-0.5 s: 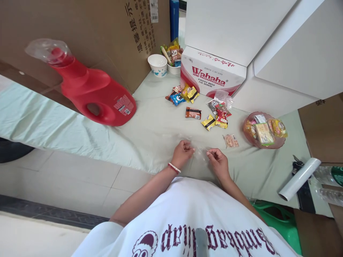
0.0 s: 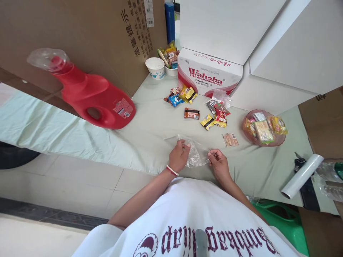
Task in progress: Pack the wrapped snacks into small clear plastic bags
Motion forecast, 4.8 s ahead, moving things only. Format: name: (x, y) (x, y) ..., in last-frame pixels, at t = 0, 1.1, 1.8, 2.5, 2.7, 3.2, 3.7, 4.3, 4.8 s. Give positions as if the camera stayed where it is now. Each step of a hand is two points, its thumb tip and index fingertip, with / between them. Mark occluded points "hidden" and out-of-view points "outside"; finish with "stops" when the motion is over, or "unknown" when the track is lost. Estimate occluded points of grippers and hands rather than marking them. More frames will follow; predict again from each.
clear plastic wrap sheet: (194, 153) (185, 160) (188, 153) (190, 148) (191, 151) (189, 153) stops
golden yellow snack packet: (184, 92) (184, 92) (184, 92) (184, 92) (184, 92) (183, 96) (200, 113) (197, 143) (188, 147)
yellow snack packet with black stripe: (191, 95) (191, 95) (191, 95) (191, 95) (191, 95) (188, 100) (196, 107) (207, 116) (207, 116)
left hand: (188, 147)/(187, 143) (171, 159)/(168, 156) (164, 149)/(165, 148) (166, 129)/(166, 131) (174, 137)/(175, 133) (180, 153)/(182, 142) (184, 158)/(183, 143) (181, 158)/(175, 139) (169, 158)/(166, 143)
right hand: (208, 153)/(209, 155) (202, 160)/(200, 148) (213, 136)/(214, 139) (213, 131)/(213, 133) (212, 132)/(211, 131) (184, 91)/(178, 88) (197, 120)/(197, 110) (201, 150)/(199, 140) (197, 128)/(196, 124)

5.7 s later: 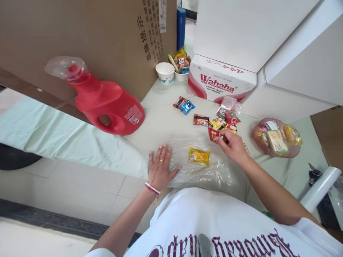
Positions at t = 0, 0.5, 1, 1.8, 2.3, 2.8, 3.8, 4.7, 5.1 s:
clear plastic wrap sheet: (199, 164) (199, 164) (199, 172) (203, 168) (203, 168) (199, 167) (199, 157) (200, 152) (199, 155)
golden yellow snack packet: (199, 156) (193, 153) (194, 154) (192, 158) (192, 162) (201, 161) (200, 159) (191, 157) (201, 158)
red and white snack packet: (214, 135) (199, 156) (199, 158) (194, 163) (195, 166) (199, 165) (199, 163) stops
left hand: (178, 166)/(171, 148) (165, 166)/(159, 152) (169, 178)/(180, 168) (183, 167)/(181, 156) (177, 165)/(173, 151) (172, 190)/(185, 179) (180, 156)/(178, 163) (194, 172)/(203, 167) (194, 167)/(200, 164)
right hand: (216, 137)/(216, 137) (202, 161)/(199, 153) (202, 162)/(199, 153) (198, 167)/(192, 154) (202, 167)/(194, 159) (219, 184)/(211, 181) (217, 156)/(215, 158) (199, 164)/(191, 158) (199, 142)/(199, 135)

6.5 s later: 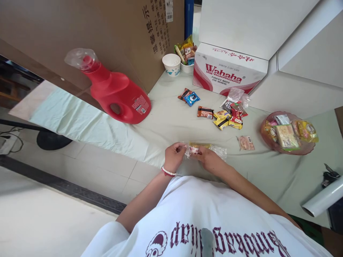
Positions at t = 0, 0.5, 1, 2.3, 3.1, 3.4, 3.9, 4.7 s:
clear plastic wrap sheet: (202, 151) (202, 150) (205, 150) (277, 120) (279, 118) stops
golden yellow snack packet: (198, 147) (202, 148) (206, 148) (276, 120) (279, 118) stops
red and white snack packet: (194, 151) (201, 151) (203, 153) hidden hidden hidden hidden (280, 115)
clear plastic wrap sheet: (236, 95) (236, 95) (236, 95) (236, 95) (236, 95) (232, 95) (232, 95) (219, 146)
left hand: (187, 145)/(186, 145) (198, 149)/(202, 149) (204, 152)/(196, 149) (184, 157)/(187, 155) (184, 157)/(186, 157) (183, 158)/(186, 157) (184, 159)/(186, 158) (213, 151)/(209, 142)
right hand: (198, 158)/(191, 159) (208, 152)/(202, 148) (214, 156)/(212, 157) (279, 107)/(279, 109) (253, 93)/(253, 96) (229, 97)/(232, 97) (232, 95)/(235, 97) (222, 148)/(222, 151)

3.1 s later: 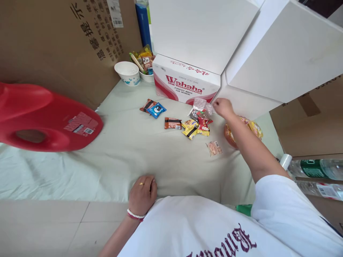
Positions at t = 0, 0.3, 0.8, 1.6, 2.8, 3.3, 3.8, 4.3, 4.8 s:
clear plastic wrap sheet: (200, 104) (197, 105) (197, 105) (188, 161) (184, 159) (186, 164) (186, 172) (183, 171) (171, 187)
left hand: (153, 180)/(155, 179) (152, 181)/(155, 179) (153, 182)/(157, 180) (183, 167)/(179, 157) (181, 161)/(178, 163) (179, 168)/(178, 169) (180, 166)/(179, 167) (173, 165)/(169, 166) (165, 176)/(168, 159)
right hand: (214, 103)/(215, 105) (195, 107)/(198, 107) (197, 105)/(201, 107) (192, 162)/(193, 164) (198, 164)/(199, 159) (194, 162)/(193, 161) (194, 163)/(194, 163) (190, 170)/(192, 159) (197, 159)/(196, 155)

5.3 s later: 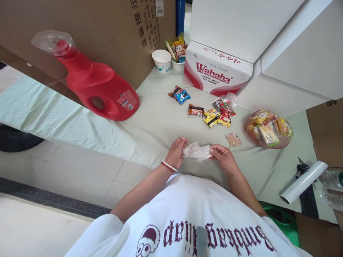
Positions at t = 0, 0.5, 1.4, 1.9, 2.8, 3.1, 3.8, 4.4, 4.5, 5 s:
clear plastic wrap sheet: (197, 151) (190, 148) (199, 150) (194, 149) (204, 147) (201, 148) (200, 142) (201, 142) (203, 143) (201, 146)
left hand: (187, 138)/(186, 142) (183, 134)/(181, 140) (192, 146)/(189, 144) (188, 137)/(191, 143) (194, 137)/(194, 142) (190, 154)/(184, 151) (187, 132)/(186, 140) (189, 136)/(184, 141) (188, 139)/(182, 142) (173, 149)/(185, 146)
right hand: (210, 150)/(209, 151) (213, 156)/(213, 157) (208, 140)/(208, 143) (199, 144)/(200, 145) (220, 152)/(207, 135) (215, 141)/(213, 141) (225, 135)/(226, 136) (216, 146)/(215, 144) (222, 145)/(221, 145) (217, 149)/(219, 145)

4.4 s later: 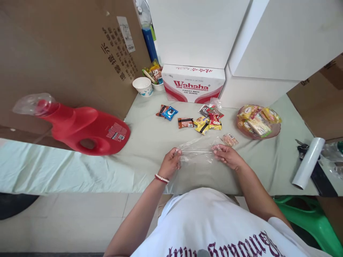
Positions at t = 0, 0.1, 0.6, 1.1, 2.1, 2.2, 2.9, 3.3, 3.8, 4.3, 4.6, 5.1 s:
clear plastic wrap sheet: (197, 152) (200, 153) (198, 157) (189, 158) (201, 171) (201, 171) (201, 171) (201, 171) (201, 171) (201, 171) (201, 171) (198, 168)
yellow snack packet with black stripe: (200, 122) (200, 122) (200, 122) (200, 122) (198, 124) (199, 123) (202, 129) (207, 125) (195, 163) (194, 166) (195, 165) (199, 164)
yellow snack packet with black stripe: (203, 128) (203, 128) (203, 128) (203, 128) (202, 128) (203, 128) (200, 132) (205, 127) (193, 164) hidden hidden hidden
left hand: (184, 150)/(181, 155) (183, 153)/(179, 157) (173, 167)/(184, 160) (182, 173)/(182, 152) (185, 185)/(188, 165) (185, 186)/(188, 165) (185, 185)/(187, 162) (187, 174)/(186, 157) (186, 177)/(183, 158) (176, 172)/(179, 162) (177, 174)/(180, 164) (178, 196)/(183, 177)
right hand: (213, 152)/(212, 150) (218, 149)/(218, 149) (216, 154)/(217, 150) (197, 155)/(197, 139) (204, 129)/(197, 119) (205, 129)/(199, 120) (206, 134)/(200, 124) (209, 132)/(208, 124) (199, 169)/(192, 156) (197, 172)/(190, 161) (198, 172)/(190, 157) (215, 185)/(212, 186)

